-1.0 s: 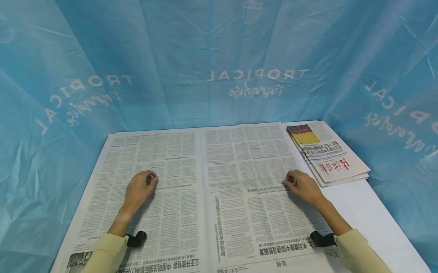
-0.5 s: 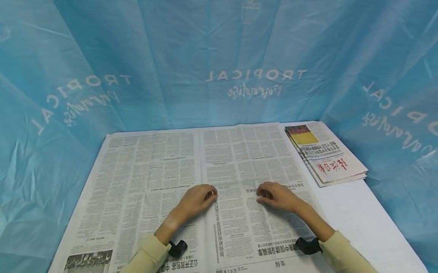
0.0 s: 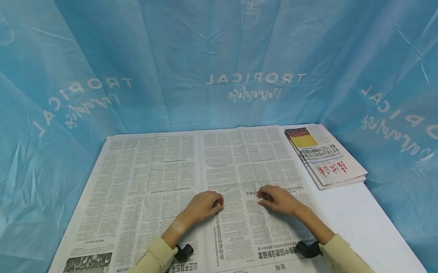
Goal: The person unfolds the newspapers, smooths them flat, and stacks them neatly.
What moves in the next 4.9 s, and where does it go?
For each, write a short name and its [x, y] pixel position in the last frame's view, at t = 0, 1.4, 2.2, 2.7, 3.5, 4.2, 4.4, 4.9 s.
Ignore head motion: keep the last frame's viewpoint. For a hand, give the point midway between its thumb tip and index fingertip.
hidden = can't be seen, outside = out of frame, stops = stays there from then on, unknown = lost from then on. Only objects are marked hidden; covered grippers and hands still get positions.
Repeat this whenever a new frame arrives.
newspaper with red masthead and yellow photo: [325, 155] [325, 153] [313, 165] [282, 180] [257, 188] [241, 197] [235, 200] [231, 204]
left hand: [224, 208] [225, 204] [238, 195] [238, 191] [235, 186] [219, 189] [212, 196] [204, 188]
right hand: [259, 202] [323, 180] [303, 189] [271, 205] [242, 223] [240, 211] [244, 212] [248, 214]

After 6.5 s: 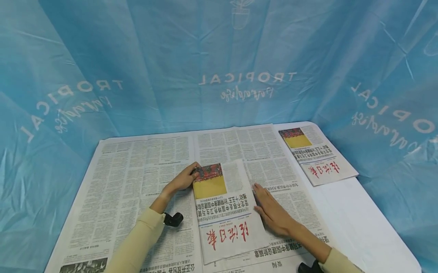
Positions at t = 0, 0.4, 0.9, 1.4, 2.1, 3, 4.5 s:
newspaper with red masthead and yellow photo: [227, 208] [227, 207] [227, 209] [227, 209] [219, 212] [210, 217] [214, 216]
left hand: [201, 173] [201, 172] [201, 171] [199, 171] [191, 179] [160, 198] [162, 190]
right hand: [254, 199] [250, 199] [242, 210] [241, 210] [240, 211] [245, 209] [259, 210]

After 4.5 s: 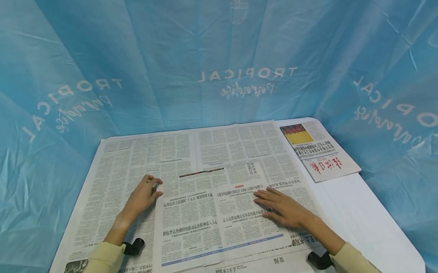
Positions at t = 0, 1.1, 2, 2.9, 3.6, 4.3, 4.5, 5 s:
newspaper with red masthead and yellow photo: [216, 213] [217, 213] [217, 213] [216, 210] [215, 207] [212, 197] [212, 189] [210, 181]
left hand: [163, 188] [164, 190] [167, 192] [169, 190] [168, 190] [158, 180] [160, 175] [162, 177]
right hand: [260, 207] [257, 181] [256, 182] [255, 181] [256, 181] [262, 165] [258, 165] [256, 163]

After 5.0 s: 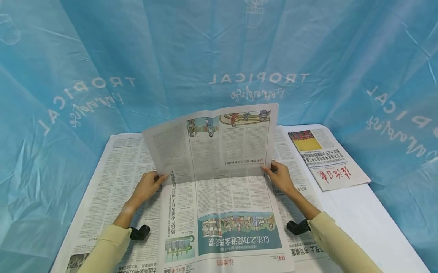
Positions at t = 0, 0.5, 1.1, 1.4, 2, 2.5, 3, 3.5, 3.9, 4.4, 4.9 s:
left hand: [169, 176] [168, 178] [168, 181] [166, 182] [166, 183] [167, 182] [167, 180] [200, 171] [235, 168] [259, 169] [262, 169]
right hand: [263, 167] [261, 171] [263, 176] [263, 175] [265, 179] [268, 194] stops

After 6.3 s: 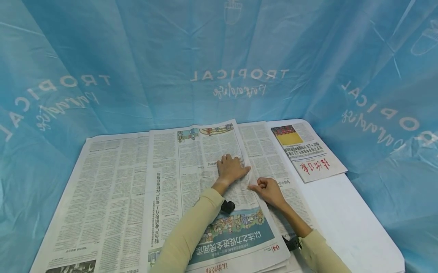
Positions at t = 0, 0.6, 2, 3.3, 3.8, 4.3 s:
newspaper with red masthead and yellow photo: [204, 186] [204, 186] [209, 187] [195, 190] [191, 191] [200, 191]
left hand: [245, 166] [243, 167] [224, 150] unknown

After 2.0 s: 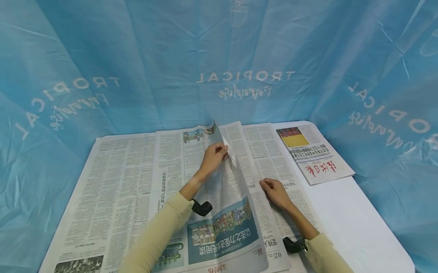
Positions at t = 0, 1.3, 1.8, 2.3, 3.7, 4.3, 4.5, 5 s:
newspaper with red masthead and yellow photo: [214, 187] [200, 190] [196, 190] [204, 191] [182, 193] [185, 192] [188, 192] [190, 191]
right hand: [263, 188] [260, 187] [261, 187] [261, 187] [275, 180] [289, 178] [290, 178] [295, 183]

